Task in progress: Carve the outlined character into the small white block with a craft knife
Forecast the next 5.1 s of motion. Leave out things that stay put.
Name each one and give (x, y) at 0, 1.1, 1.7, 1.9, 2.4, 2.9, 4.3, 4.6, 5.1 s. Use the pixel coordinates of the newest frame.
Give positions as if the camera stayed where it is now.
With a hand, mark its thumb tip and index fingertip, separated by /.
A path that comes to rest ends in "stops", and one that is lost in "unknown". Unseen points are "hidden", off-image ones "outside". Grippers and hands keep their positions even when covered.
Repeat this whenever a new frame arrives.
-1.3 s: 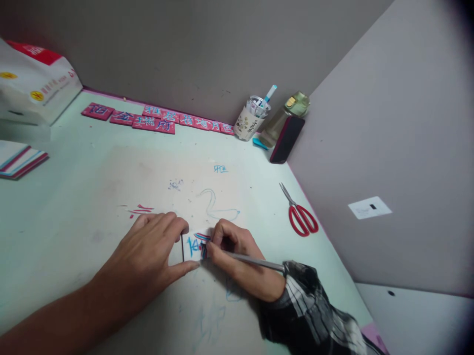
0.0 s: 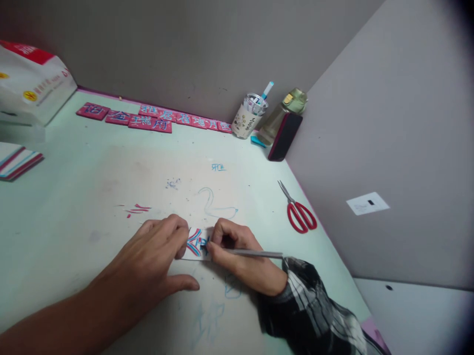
silver craft knife: (242, 252) (243, 259) (243, 251) (244, 250) (238, 284) (250, 257) (239, 274) (252, 252) (249, 259)
left hand: (190, 274)/(181, 255) (189, 250)/(199, 232) (187, 248)/(193, 228) (187, 248)/(194, 228) (187, 248)/(192, 226) (188, 260)/(191, 239) (188, 254)/(187, 234) (189, 260)/(188, 232) (193, 249)/(199, 248)
right hand: (207, 248)/(222, 251) (207, 254)/(220, 255) (209, 245)/(222, 248) (209, 243)/(223, 248) (205, 252)/(210, 265) (219, 230)/(228, 242) (218, 238)/(216, 253) (218, 237)/(230, 244) (208, 260)/(225, 259)

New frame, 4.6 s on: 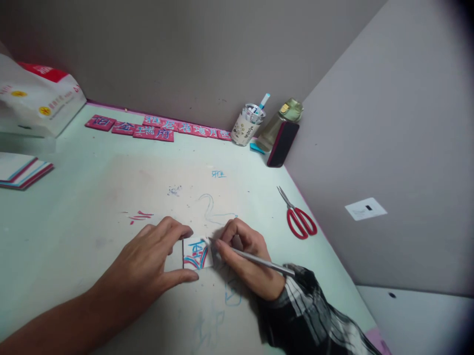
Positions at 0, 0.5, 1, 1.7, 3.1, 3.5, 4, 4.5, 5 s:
small white carving block: (196, 253) (197, 254) (198, 253) (196, 243) (194, 247) (195, 247) (192, 247) stops
silver craft knife: (250, 257) (247, 265) (256, 250) (246, 254) (240, 268) (242, 268) (242, 264) (234, 299) (239, 283)
left hand: (189, 266)/(188, 238) (194, 255)/(199, 254) (166, 231)/(177, 224) (186, 255)/(192, 234) (186, 255)/(192, 236) (186, 256)/(192, 237) (192, 261)/(194, 230) (190, 255)/(189, 234) (191, 254)/(189, 236)
right hand: (217, 243)/(229, 250) (207, 266)/(224, 265) (217, 243)/(234, 247) (213, 242)/(225, 248) (207, 253)/(218, 258) (208, 255)/(220, 259) (208, 253)/(221, 258) (204, 260)/(204, 273) (208, 259)/(215, 270)

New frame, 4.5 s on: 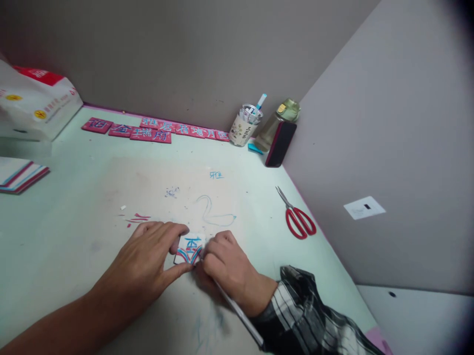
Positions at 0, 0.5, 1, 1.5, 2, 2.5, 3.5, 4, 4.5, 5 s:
silver craft knife: (232, 302) (237, 285) (240, 266) (238, 265) (239, 269) (235, 288) (236, 275) (237, 271) stops
left hand: (188, 257)/(186, 236) (189, 257)/(187, 238) (190, 267)/(190, 232) (190, 262)/(192, 234) (189, 261)/(193, 234) (193, 264)/(190, 230) (188, 269)/(175, 251) stops
right hand: (202, 262)/(202, 276) (205, 261)/(212, 273) (206, 259)/(219, 261) (204, 258)/(215, 262) (206, 259)/(216, 262) (203, 262)/(213, 274) (204, 258)/(214, 266) (205, 252)/(216, 263) (205, 256)/(217, 267) (207, 252)/(217, 263)

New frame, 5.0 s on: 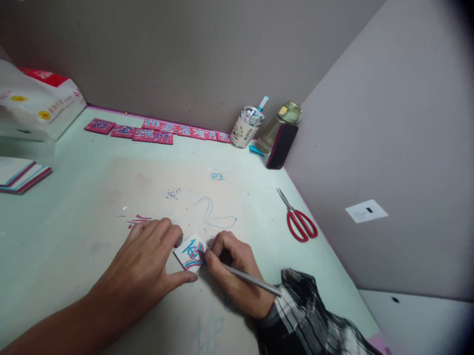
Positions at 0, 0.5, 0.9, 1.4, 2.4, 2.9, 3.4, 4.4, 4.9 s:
small white carving block: (190, 254) (189, 254) (189, 254) (190, 253) (190, 254) (190, 254) (190, 254) (191, 251) (190, 238)
silver craft knife: (239, 274) (237, 276) (236, 276) (238, 273) (238, 272) (237, 274) (235, 275) (245, 264) (260, 242)
left hand: (189, 272)/(175, 253) (192, 269)/(177, 254) (195, 265)/(177, 253) (191, 266)/(176, 254) (193, 266)/(178, 255) (194, 263)/(177, 254) (190, 253)/(187, 248) (187, 263)/(193, 237) (178, 242)/(182, 217)
right hand: (208, 254)/(218, 265) (206, 256)/(216, 268) (204, 258)/(215, 270) (207, 251)/(217, 264) (206, 252)/(215, 264) (205, 255)/(216, 267) (204, 256)/(216, 269) (211, 251)/(224, 259) (233, 226)/(242, 235)

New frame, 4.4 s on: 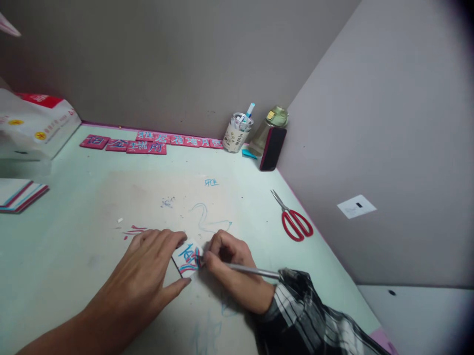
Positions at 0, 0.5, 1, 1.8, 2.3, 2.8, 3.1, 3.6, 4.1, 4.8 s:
small white carving block: (187, 258) (185, 246) (214, 335) (187, 243) (185, 270) (187, 269) stops
silver craft knife: (238, 267) (252, 245) (252, 241) (259, 230) (255, 233) (257, 236) (254, 245) (244, 263) (242, 271) (239, 271)
left hand: (184, 271)/(188, 244) (174, 251)/(177, 225) (192, 339)/(213, 288) (180, 253)/(185, 220) (173, 282)/(182, 241) (185, 285)/(187, 237) (178, 279)/(192, 241) (179, 280)/(186, 244) (188, 278)/(189, 240) (179, 278)/(188, 246)
right hand: (205, 256)/(219, 264) (225, 231)/(235, 239) (229, 228)/(236, 237) (239, 220)/(242, 228) (235, 223)/(238, 232) (232, 223)/(238, 233) (226, 230)/(234, 240) (211, 251)/(224, 259) (206, 262)/(220, 268) (205, 261)/(219, 272)

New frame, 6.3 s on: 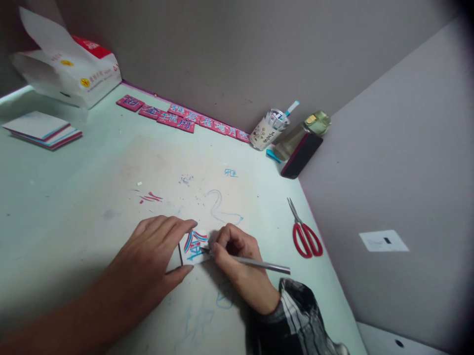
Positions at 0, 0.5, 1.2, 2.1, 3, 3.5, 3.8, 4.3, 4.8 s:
small white carving block: (194, 247) (194, 247) (195, 252) (197, 252) (192, 255) (191, 261) stops
silver craft knife: (245, 260) (243, 267) (245, 260) (243, 267) (238, 270) (244, 266) stops
left hand: (183, 253)/(196, 228) (183, 253)/(197, 228) (184, 267)/(185, 250) (192, 245)/(194, 253) (186, 265)/(184, 247) (181, 262)/(198, 241) stops
right hand: (211, 245)/(225, 256) (208, 250)/(219, 259) (210, 244)/(224, 254) (208, 250)/(220, 260) (204, 256)/(216, 263) (211, 258)/(224, 263) (210, 258)/(223, 263) (208, 262)/(220, 265) (207, 264)/(221, 263)

